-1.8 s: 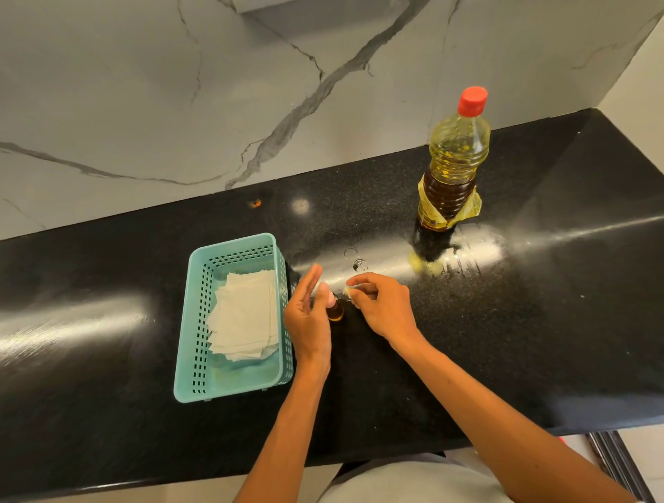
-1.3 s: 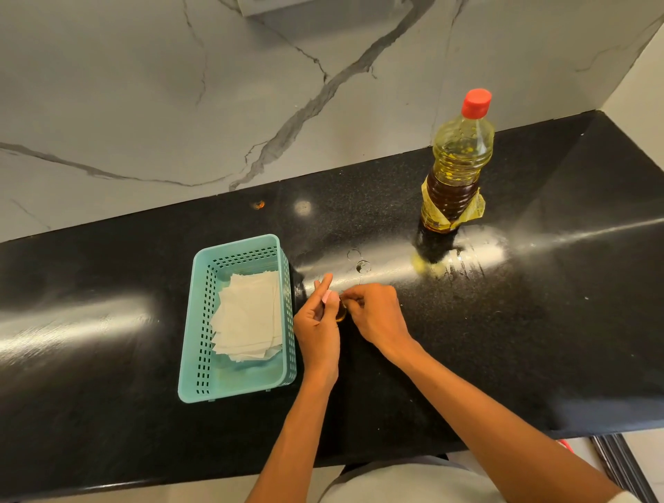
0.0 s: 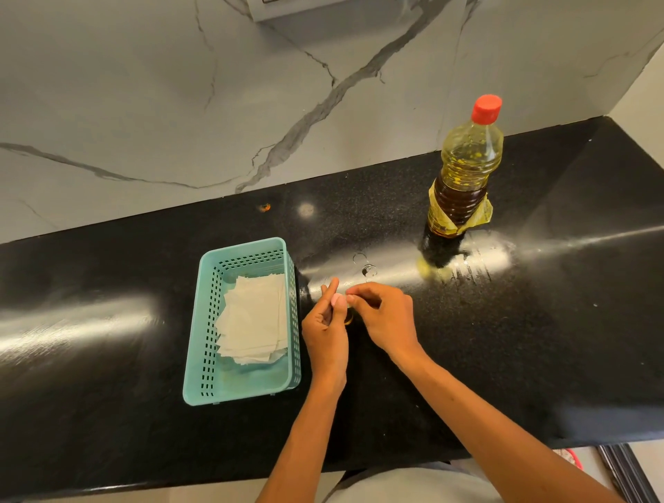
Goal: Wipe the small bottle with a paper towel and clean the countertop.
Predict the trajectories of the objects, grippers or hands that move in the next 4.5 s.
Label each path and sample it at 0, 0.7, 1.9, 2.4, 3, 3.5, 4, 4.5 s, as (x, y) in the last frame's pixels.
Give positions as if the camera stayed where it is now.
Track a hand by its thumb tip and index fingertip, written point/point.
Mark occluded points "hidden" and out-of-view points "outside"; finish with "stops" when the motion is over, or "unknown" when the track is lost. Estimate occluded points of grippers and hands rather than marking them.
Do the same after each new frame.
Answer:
right hand: (352, 295)/(349, 289) (348, 299)/(343, 294) (350, 301)/(344, 295) (358, 303)/(353, 296) (351, 302)/(344, 296) (347, 299)/(338, 296) (350, 295)/(350, 292) (351, 299)/(349, 291)

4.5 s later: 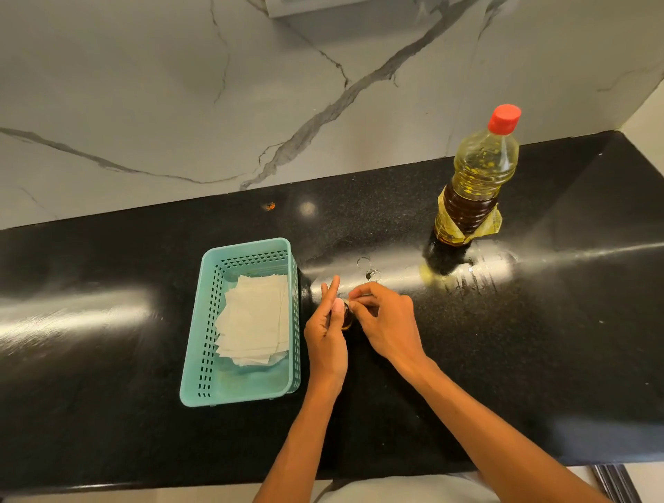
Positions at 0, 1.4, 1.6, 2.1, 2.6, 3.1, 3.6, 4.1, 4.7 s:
small oil bottle with pink cap: (345, 315) (345, 318) (344, 318) (343, 319) (347, 318) (349, 320) (347, 300) (367, 217) (369, 219)
small crumpled paper towel: (348, 303) hidden (341, 300) (351, 318) (356, 317) (362, 316) (362, 318) (419, 335) (433, 310)
left hand: (341, 301)/(337, 277) (342, 302)/(336, 278) (341, 302)/(336, 278) (340, 302)/(335, 278) (339, 306)/(335, 282) (342, 310)/(338, 291) (333, 284)/(333, 272) (371, 207)/(376, 198) (380, 208)/(362, 187)
right hand: (354, 305)/(353, 297) (350, 303)/(343, 299) (349, 297)/(343, 293) (358, 312)/(349, 301) (349, 306)/(338, 303) (368, 314)/(363, 307) (369, 316)/(364, 307) (429, 339)/(422, 329) (442, 316)/(436, 306)

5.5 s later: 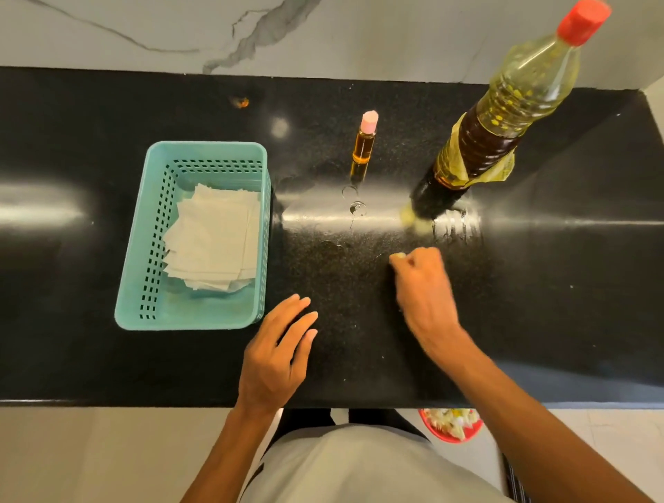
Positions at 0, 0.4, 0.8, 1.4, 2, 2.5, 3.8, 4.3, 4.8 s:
small crumpled paper towel: (397, 257) (357, 255) (317, 266) (321, 236) (351, 243) (379, 199) (333, 269) (367, 242) (372, 197)
left hand: (308, 326)/(309, 310) (313, 330)/(314, 308) (320, 333)/(306, 287) (313, 333)/(293, 280) (312, 336)/(294, 282) (314, 336)/(296, 284) (318, 336)/(301, 284) stops
right hand: (392, 264)/(392, 270) (366, 265)/(360, 263) (317, 274)/(324, 279) (322, 244)/(328, 248) (364, 252)/(361, 251) (379, 223)/(371, 215) (330, 272)/(343, 276) (380, 237)/(377, 234) (377, 211)/(372, 207)

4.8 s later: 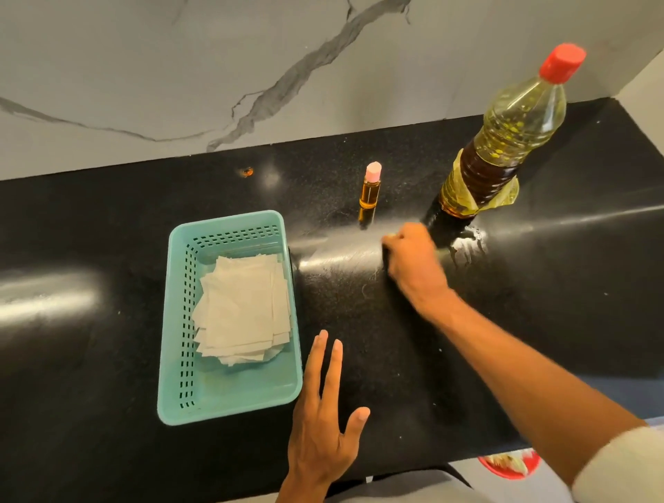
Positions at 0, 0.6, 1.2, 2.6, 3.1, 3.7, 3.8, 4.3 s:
small crumpled paper towel: (388, 240) (373, 322) (491, 249) hidden (427, 297) (380, 343) (428, 265) (373, 297)
left hand: (366, 392)/(337, 337) (367, 409)/(338, 340) (378, 404)/(349, 337) (367, 350)/(342, 311) (359, 346)/(343, 311) (358, 349)/(335, 313) (359, 349)/(338, 312) (357, 354)/(343, 320)
right hand: (396, 252)/(390, 249) (384, 335)/(384, 335) (509, 261)/(498, 261) (421, 299)/(418, 303) (425, 316)/(423, 325) (401, 338)/(399, 337) (435, 283)/(431, 282) (384, 299)/(377, 290)

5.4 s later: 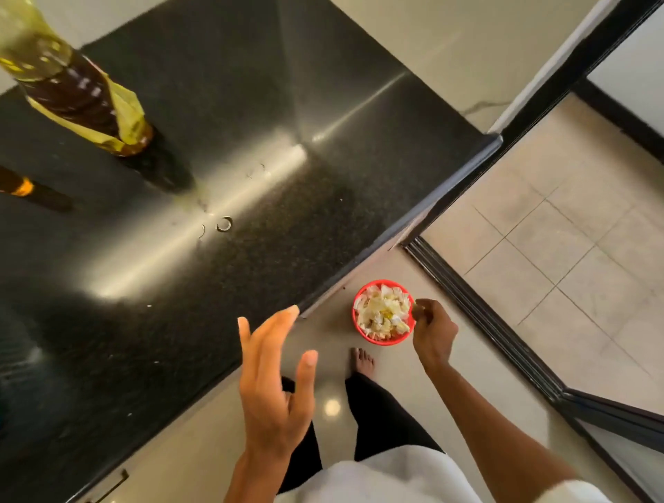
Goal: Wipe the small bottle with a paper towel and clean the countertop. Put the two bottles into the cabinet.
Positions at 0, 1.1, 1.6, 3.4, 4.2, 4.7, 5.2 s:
large oil bottle with red cap: (57, 75) (57, 75) (57, 75) (57, 75) (57, 75) (48, 52) (64, 64)

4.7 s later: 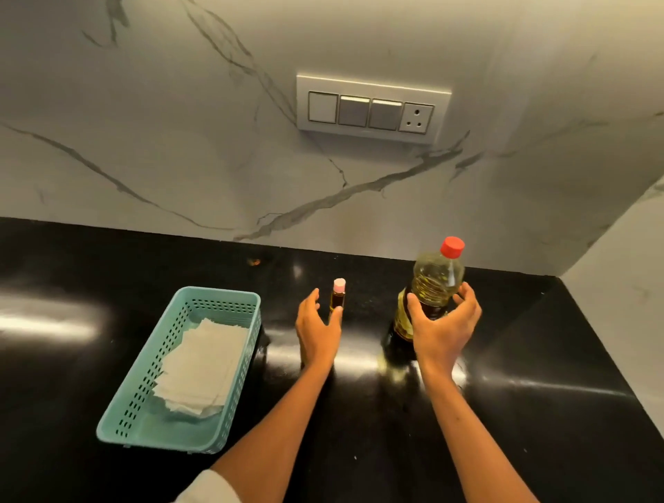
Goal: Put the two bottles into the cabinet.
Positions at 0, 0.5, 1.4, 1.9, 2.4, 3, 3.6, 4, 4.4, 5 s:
small oil bottle with pink cap: (337, 298) (336, 300) (173, 355) hidden outside outside outside outside outside hidden
large oil bottle with red cap: (432, 290) (428, 292) (293, 407) hidden hidden outside outside outside outside outside
left hand: (337, 309)/(316, 290) (344, 305)/(335, 294) (188, 355)/(170, 325) unknown
right hand: (410, 293)/(459, 283) (410, 285)/(437, 277) (243, 431)/(302, 360) unknown

